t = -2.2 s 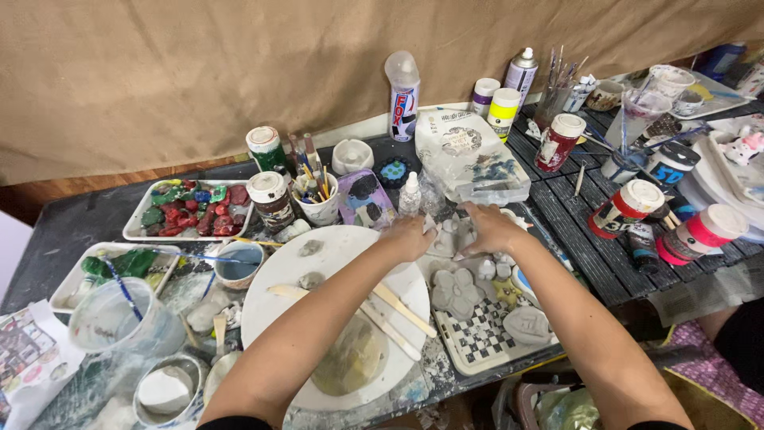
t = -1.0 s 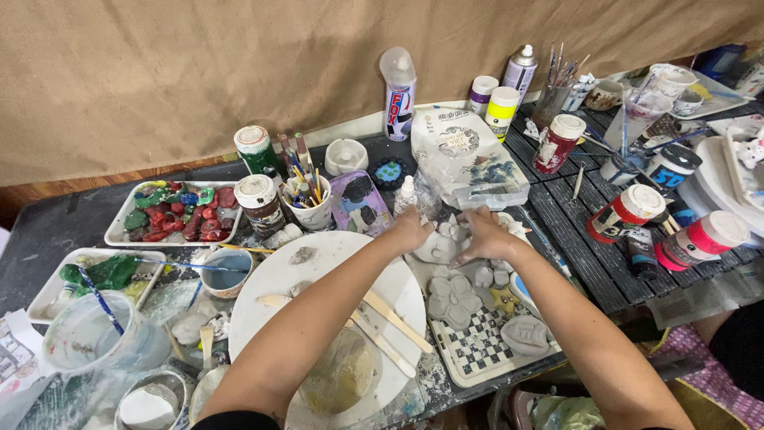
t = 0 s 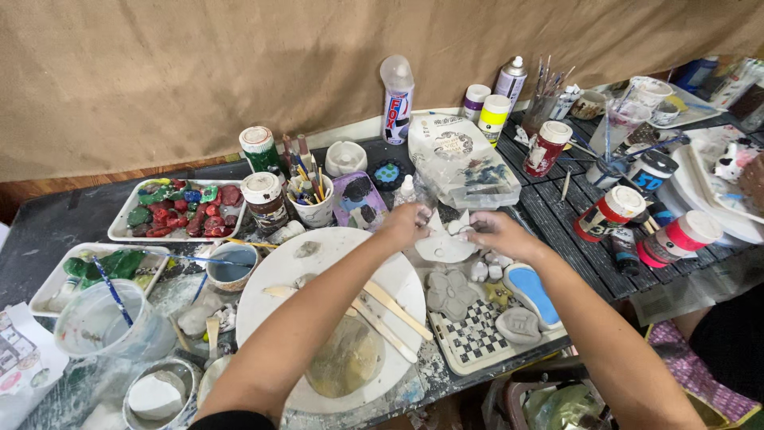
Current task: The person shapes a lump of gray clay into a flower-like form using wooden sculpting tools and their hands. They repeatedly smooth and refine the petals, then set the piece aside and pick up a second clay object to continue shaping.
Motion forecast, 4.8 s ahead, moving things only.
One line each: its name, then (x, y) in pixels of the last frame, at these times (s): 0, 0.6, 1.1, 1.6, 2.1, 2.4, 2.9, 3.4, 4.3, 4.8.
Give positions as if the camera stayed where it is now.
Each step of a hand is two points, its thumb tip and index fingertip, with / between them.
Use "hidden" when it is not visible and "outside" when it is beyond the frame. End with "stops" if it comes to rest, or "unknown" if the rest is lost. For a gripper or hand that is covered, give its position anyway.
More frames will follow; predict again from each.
gray cat-head clay slab with bow: (445, 241) (377, 304) (253, 377) (243, 380) (236, 376) (239, 373) (240, 375) (243, 372) (280, 370) (268, 375)
round yellow sponge: (346, 357) (346, 357) (346, 357) (346, 357) (346, 357) (346, 357) (346, 357) (341, 355) (399, 266) (396, 330)
wooden sculpting knife: (284, 293) (284, 293) (284, 293) (284, 293) (284, 293) (298, 302) (360, 257) stops
pair of wooden sculpting tools: (390, 320) (390, 320) (384, 313) (376, 306) (366, 266) stops
left hand: (431, 233)/(429, 216) (266, 265)/(338, 256) (195, 376)/(240, 328) (190, 382)/(232, 332) (185, 375)/(229, 325) (188, 375)/(229, 325) (188, 374)/(234, 325) (189, 369)/(235, 320) (229, 363)/(278, 321) (213, 372)/(262, 327)
right hand: (466, 238)/(461, 229) (412, 281)/(403, 266) (333, 324)/(317, 293) (390, 339)/(389, 306) (379, 280)/(370, 266) (345, 315)/(338, 301) (398, 274)/(394, 262) (353, 400)/(330, 361) (426, 273)/(423, 263) (414, 350)/(406, 325)

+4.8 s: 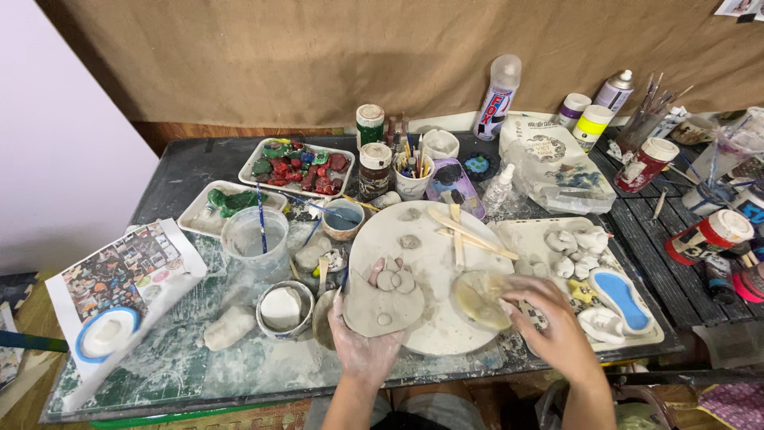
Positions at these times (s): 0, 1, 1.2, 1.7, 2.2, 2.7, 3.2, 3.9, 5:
gray cat-head clay slab with bow: (383, 303) (385, 313) (386, 311) (384, 314) (389, 318) (390, 316) (334, 319) (171, 365) (199, 353)
round yellow sponge: (485, 299) (485, 295) (442, 322) (399, 316) (400, 319) (406, 315) (406, 313) (387, 270) (410, 267)
round white sponge: (281, 308) (281, 308) (281, 308) (281, 308) (281, 308) (281, 308) (281, 308) (281, 308) (305, 277)
left hand: (340, 290)/(382, 262) (342, 303)/(387, 265) (346, 306)/(389, 266) (350, 306)/(390, 265) (355, 307)/(395, 268) (355, 310)/(391, 268) (284, 322)/(317, 284) (98, 408)/(142, 328) (133, 388)/(180, 316)
right hand: (506, 315)/(501, 291) (485, 301)/(490, 272) (455, 331)/(448, 309) (415, 334)/(404, 307) (415, 339)/(404, 316) (417, 334)/(406, 312) (413, 322)/(402, 299) (381, 273)/(380, 241) (326, 282)/(330, 265)

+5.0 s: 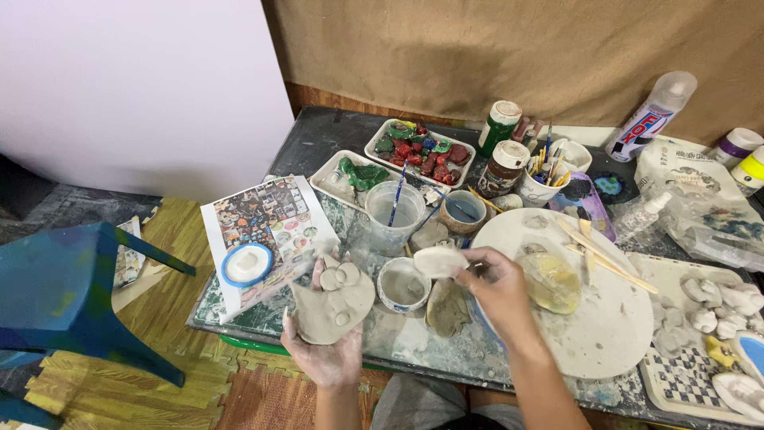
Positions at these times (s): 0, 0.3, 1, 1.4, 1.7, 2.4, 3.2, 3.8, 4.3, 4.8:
gray cat-head clay slab with bow: (333, 303) (338, 302) (345, 304) (349, 304) (349, 305) (341, 307) (330, 307) (428, 308) (565, 320) (577, 331)
round yellow sponge: (550, 282) (550, 282) (550, 282) (546, 288) (551, 293) (572, 291) (409, 278) (608, 332) (661, 350) (630, 343)
round white sponge: (439, 262) (436, 291) (501, 249) (499, 278) stops
left hand: (283, 317)/(319, 266) (288, 314)/(325, 264) (297, 314)/(333, 266) (300, 311)/(338, 265) (301, 310)/(338, 264) (292, 313)/(330, 266) (280, 315)/(316, 268) (380, 297)/(419, 266) (523, 296)/(572, 281) (545, 302)/(589, 290)
right hand: (451, 272)/(456, 256) (460, 318)/(451, 305) (497, 272)/(501, 259) (532, 316)/(556, 263) (543, 313)/(559, 263) (567, 298)/(575, 265) (421, 286)/(408, 262) (602, 341)/(608, 307) (644, 360)/(659, 340) (616, 358)/(612, 331)

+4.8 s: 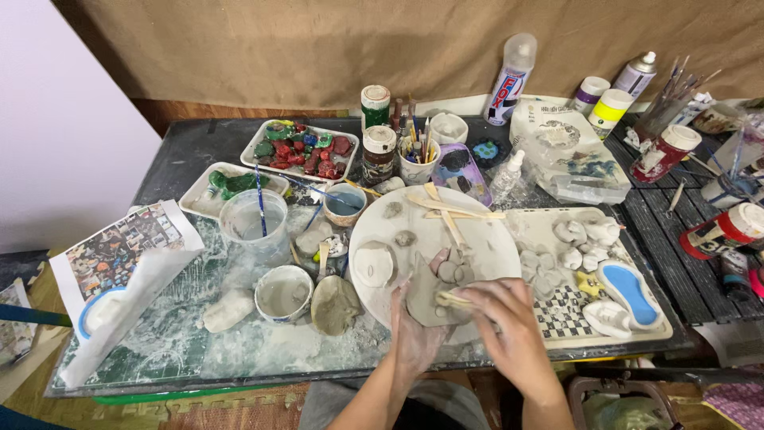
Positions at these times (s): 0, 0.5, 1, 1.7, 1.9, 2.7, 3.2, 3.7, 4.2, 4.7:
round yellow sponge: (458, 300) (465, 296) (444, 295) (442, 295) (460, 303) (452, 294) (449, 297) (458, 298) (452, 303) (447, 312)
left hand: (406, 276)/(446, 253) (404, 276)/(444, 252) (402, 276)/(442, 251) (399, 278)/(429, 246) stops
right hand: (470, 312)/(461, 289) (473, 309)/(461, 288) (462, 310)/(448, 295) (454, 313)/(444, 288) (462, 309)/(456, 285) (458, 311)/(449, 287) (465, 313)/(450, 290) (470, 312)/(453, 294) (466, 316)/(450, 292) (456, 319)/(446, 297)

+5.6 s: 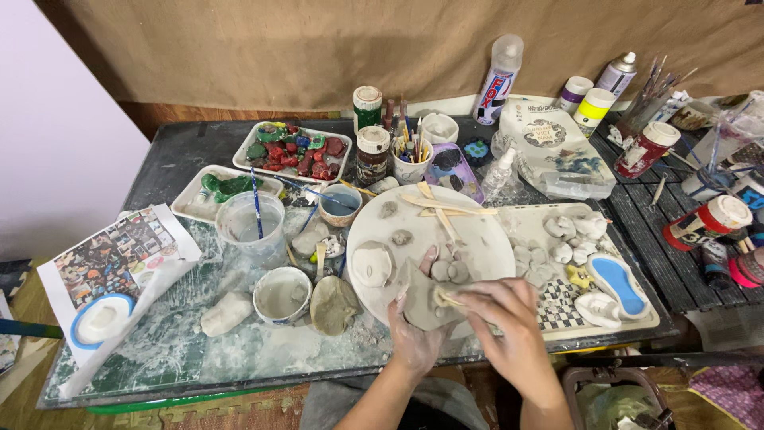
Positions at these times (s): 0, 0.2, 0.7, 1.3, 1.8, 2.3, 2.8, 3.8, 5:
gray cat-head clay slab with bow: (433, 297) (433, 298) (435, 299) (435, 300) (430, 300) (428, 301) (429, 306) (434, 296) (451, 297)
round yellow sponge: (451, 299) (460, 302) (459, 300) (464, 312) (480, 316) (502, 281) (513, 301) stops
left hand: (400, 285)/(434, 247) (401, 288)/(433, 255) (401, 287)/(438, 256) (395, 290)/(441, 254) (395, 290)/(434, 255) (385, 290)/(433, 258) (388, 292)/(440, 260) (385, 280)/(435, 241) (414, 289)/(424, 272)
right hand: (468, 314)/(457, 292) (469, 317)/(458, 293) (470, 320)/(462, 297) (478, 331)/(470, 309) (480, 323)/(472, 300) (495, 281)/(501, 257) (457, 302)/(469, 268) (435, 331)/(481, 268) (448, 334)/(492, 277)

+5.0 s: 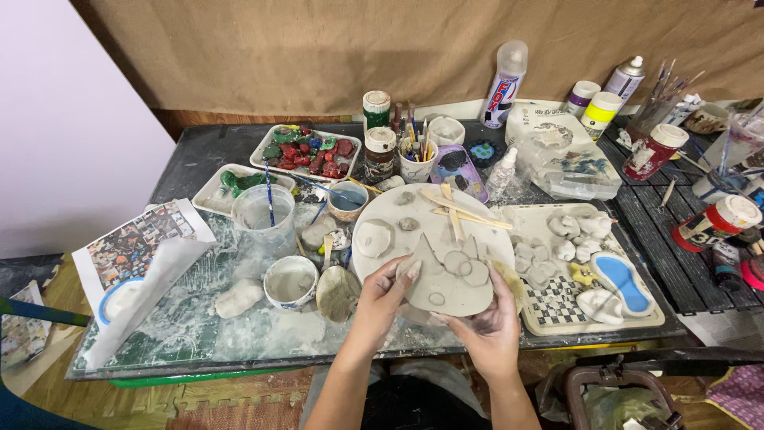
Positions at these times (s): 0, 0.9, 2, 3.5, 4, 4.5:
gray cat-head clay slab with bow: (448, 283) (441, 287) (404, 275) (407, 254) (396, 262) (334, 270)
round yellow sponge: (507, 284) (507, 284) (507, 284) (507, 284) (507, 284) (483, 292)
left hand: (412, 274)/(423, 260) (425, 287)/(419, 264) (358, 262)/(401, 238) (385, 265)/(374, 238) (354, 258)/(385, 232) (276, 273)/(319, 246)
right hand: (445, 318)/(488, 265) (446, 320)/(483, 272) (417, 321)/(444, 263) (453, 249)/(439, 234) (451, 266)/(453, 234) (473, 320)/(474, 271)

